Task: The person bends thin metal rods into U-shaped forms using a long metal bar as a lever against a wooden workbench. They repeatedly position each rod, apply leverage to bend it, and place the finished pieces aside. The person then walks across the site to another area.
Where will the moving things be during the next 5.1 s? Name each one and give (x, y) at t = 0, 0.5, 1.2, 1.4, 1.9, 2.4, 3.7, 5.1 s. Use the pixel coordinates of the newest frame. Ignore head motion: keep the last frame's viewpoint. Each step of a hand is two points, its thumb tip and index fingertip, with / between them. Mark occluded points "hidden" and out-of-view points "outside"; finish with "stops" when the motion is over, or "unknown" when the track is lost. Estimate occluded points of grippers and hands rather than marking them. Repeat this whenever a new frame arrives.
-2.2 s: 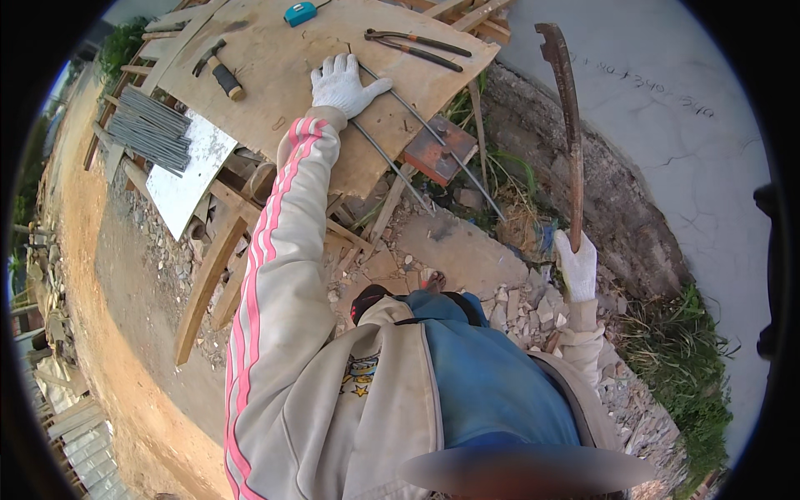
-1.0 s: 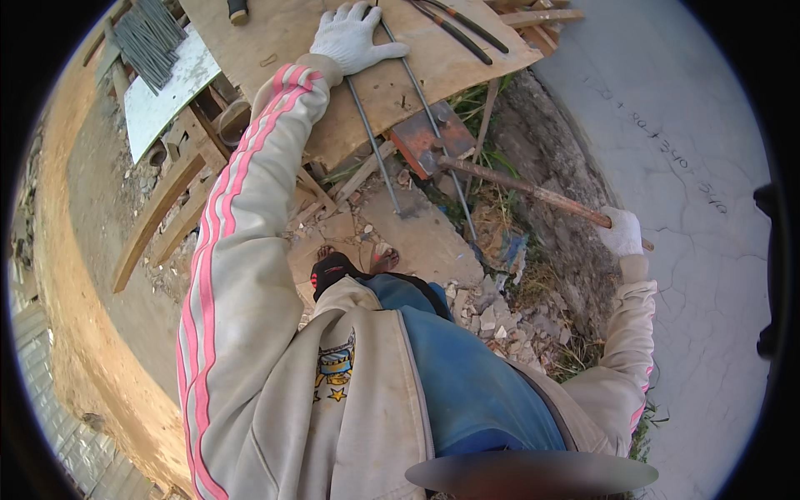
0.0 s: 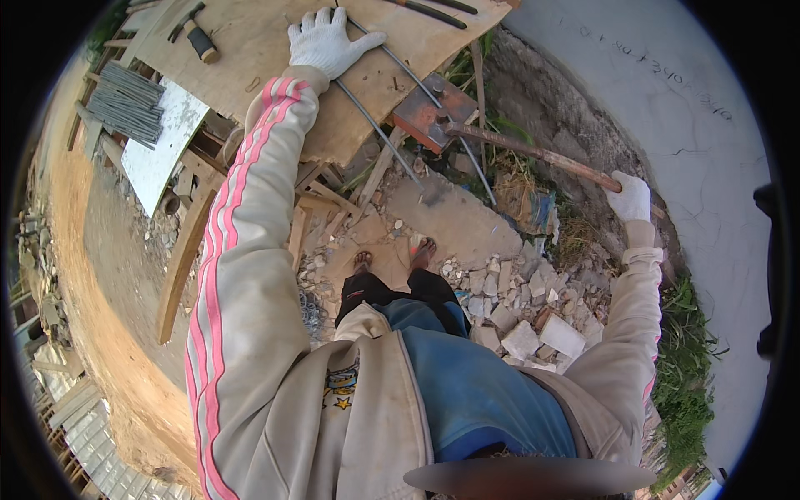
long rusty metal bending bar: (548, 156) (535, 204) (525, 229) (513, 266) (501, 248) (489, 259) (465, 242) (511, 136)
thin bent steel rod (stirrup): (410, 75) (413, 67) (430, 62) (435, 64) (424, 61) (423, 62) (427, 63) (398, 41)
left hand: (384, 35)/outside (388, 37)/(350, 8) (404, 42)/(365, 3) (408, 40)/(367, 2) (400, 41)/(361, 5) (400, 41)/(361, 5) (404, 47)/(377, 14) (354, 31)/(361, 18)
right hand: (603, 183)/(614, 188) (569, 271)/(577, 276) (530, 311)/(542, 326) (497, 323)/(508, 341) (498, 334)/(512, 339) (490, 359)/(499, 358) (436, 306)/(452, 314) (476, 153)/(475, 155)

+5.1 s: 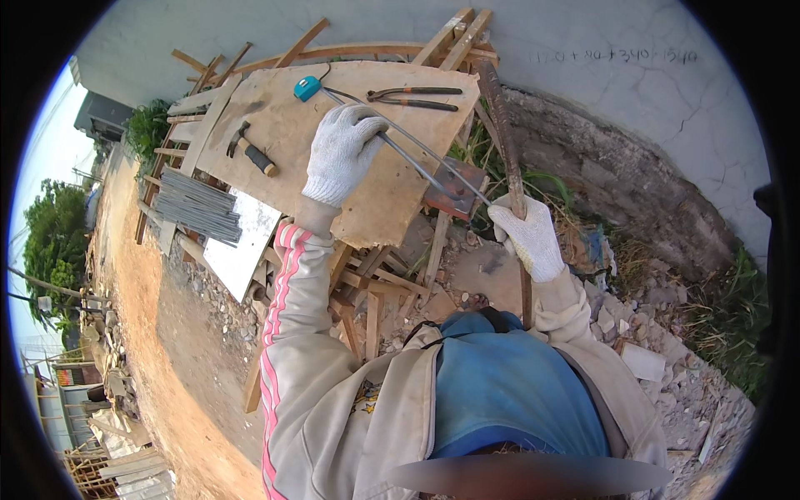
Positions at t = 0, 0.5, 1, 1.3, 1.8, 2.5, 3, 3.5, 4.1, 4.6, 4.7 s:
long rusty metal bending bar: (515, 187) (500, 179) (506, 182) (501, 182) (505, 178) (568, 213) (570, 174) (565, 179) (567, 185) (566, 232) (566, 240)
thin bent steel rod (stirrup): (410, 140) (406, 166) (407, 173) (412, 174) (415, 176) (428, 171) (418, 173) (414, 176) (410, 181) (412, 171) (416, 168)
left hand: (377, 141)/(379, 129) (392, 182)/(385, 171) (404, 179)/(394, 162) (406, 145)/(378, 133) (414, 142)/(379, 124) (420, 134)/(379, 119) (412, 134)/(371, 121) (409, 134)/(368, 120) (407, 137)/(365, 119) (410, 135)/(371, 117) (412, 134)/(374, 116)
right hand: (492, 210)/(494, 213) (483, 199)/(488, 202) (490, 204)/(494, 207) (489, 205)/(496, 209) (501, 203)/(510, 204) (587, 230)/(603, 236) (571, 185)/(583, 175) (564, 190)/(578, 180) (641, 187)/(657, 179) (633, 286)/(656, 291) (626, 303)/(646, 312)

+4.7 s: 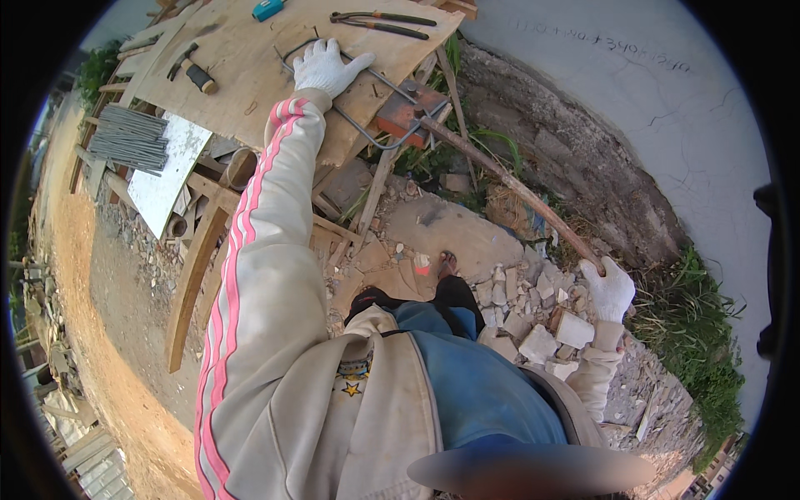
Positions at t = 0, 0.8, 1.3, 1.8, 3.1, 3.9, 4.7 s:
long rusty metal bending bar: (522, 191) (477, 254) (477, 251) (466, 258) (327, 250) (324, 267) (473, 93)
thin bent steel rod (stirrup): (368, 97) (384, 92) (381, 92) (375, 90) (398, 86) (383, 81) (351, 100)
left hand: (371, 60)/(333, 41) (393, 63)/(356, 44) (388, 62)/(352, 40) (386, 61)/(351, 40) (402, 62)/(370, 41) (375, 39)/(363, 32) (299, 63)/(283, 60)
right hand: (583, 263)/(603, 276) (471, 367)/(469, 375) (482, 359)/(483, 369) (470, 374)/(467, 378) (277, 325)/(262, 335) (264, 345)/(266, 355) (454, 116)/(465, 138)

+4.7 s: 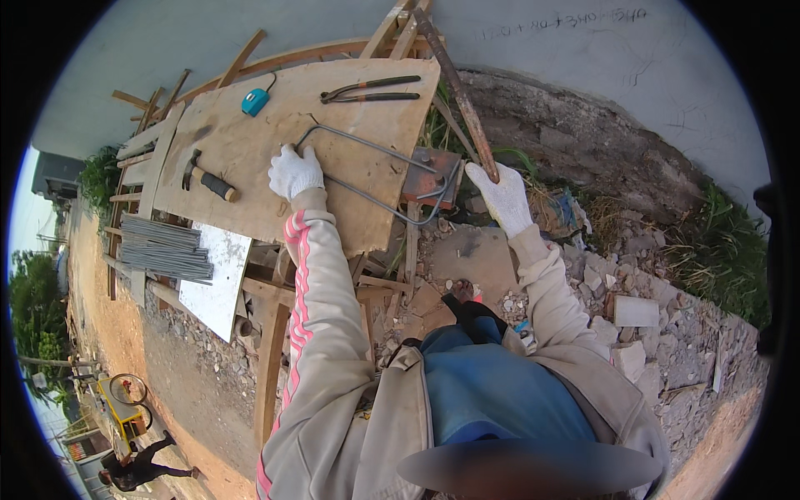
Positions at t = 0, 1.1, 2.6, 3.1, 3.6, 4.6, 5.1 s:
long rusty metal bending bar: (479, 140) (452, 129) (466, 153) (471, 147) (480, 144) (463, 159) (464, 156)
thin bent steel rod (stirrup): (368, 172) (344, 215) (411, 248) (411, 255) (406, 251) (406, 233) (404, 234)
left hand: (307, 151)/(290, 150) (208, 272)/(228, 237) (344, 332)/(360, 331) (336, 325)/(354, 330) (326, 316)/(343, 322) (406, 306)/(348, 278) (399, 310)/(346, 273)
right hand: (470, 170)/(485, 185) (457, 166)/(458, 161) (467, 189)/(475, 193) (473, 195)/(481, 198) (476, 196)/(485, 199) (459, 185)/(470, 186) (461, 186)/(471, 192)

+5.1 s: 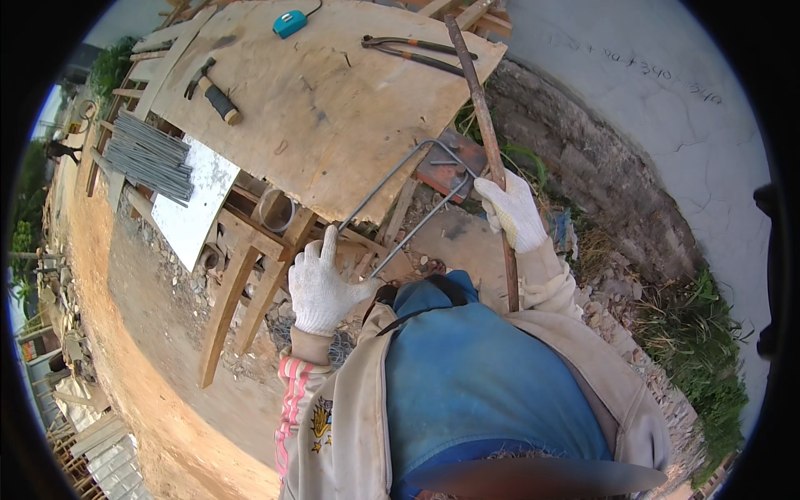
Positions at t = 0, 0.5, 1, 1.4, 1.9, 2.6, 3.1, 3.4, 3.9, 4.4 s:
long rusty metal bending bar: (492, 152) (555, 202) (571, 211) (559, 180) (554, 168) (559, 171) (557, 226) (565, 238) (504, 285) (512, 308)
thin bent steel rod (stirrup): (402, 207) (405, 210) (405, 204) (397, 200) (391, 199) (394, 198) (397, 202) (394, 206) (389, 231) (401, 222)
left hand: (372, 283)/(330, 229) (372, 286)/(332, 225) (366, 282)/(328, 220) (363, 280)/(321, 218) (356, 277)/(318, 219) (359, 275)/(320, 220) (369, 270)/(324, 219) (364, 259)/(329, 223) (349, 244)/(350, 221) (349, 232)/(361, 215)
right hand: (478, 181)/(485, 189) (550, 244)/(548, 245) (589, 245)/(594, 254) (586, 199)/(596, 200) (578, 180)/(587, 176) (580, 183)/(591, 180) (569, 244)/(580, 245) (571, 257)/(583, 261) (497, 319)/(509, 328) (505, 357)/(512, 358)

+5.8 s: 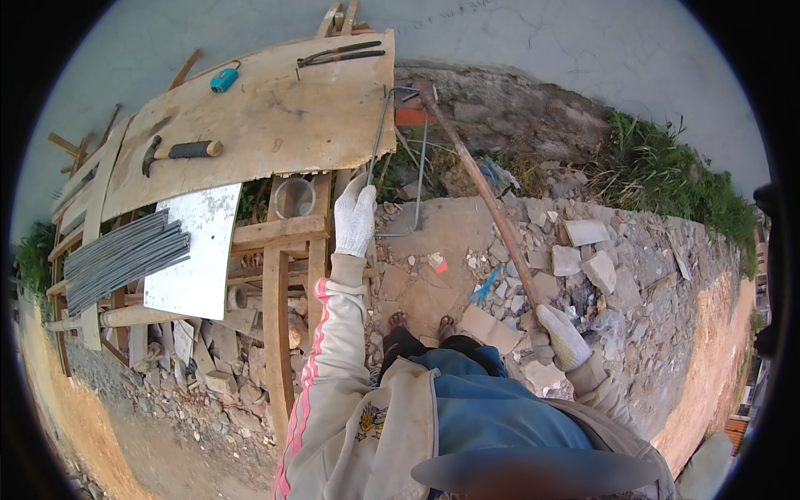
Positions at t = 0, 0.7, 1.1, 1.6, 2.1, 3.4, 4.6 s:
long rusty metal bending bar: (496, 210) (416, 221) (450, 225) (581, 149) (505, 280) (441, 286) (261, 206)
thin bent steel rod (stirrup): (400, 162) (393, 162) (404, 162) (469, 197) (388, 356) hidden hidden
left hand: (370, 190)/(371, 181) (380, 188)/(384, 177) (377, 188)/(384, 181) (445, 234)/(439, 218) (400, 371)/(392, 366) (398, 397)/(395, 396) (418, 365)/(410, 368)
right hand: (541, 308)/(536, 322) (382, 337)/(390, 350) (444, 339)/(450, 348) (536, 267)/(536, 260) (496, 218)/(489, 207) (461, 284)/(459, 272) (292, 206)/(279, 211)

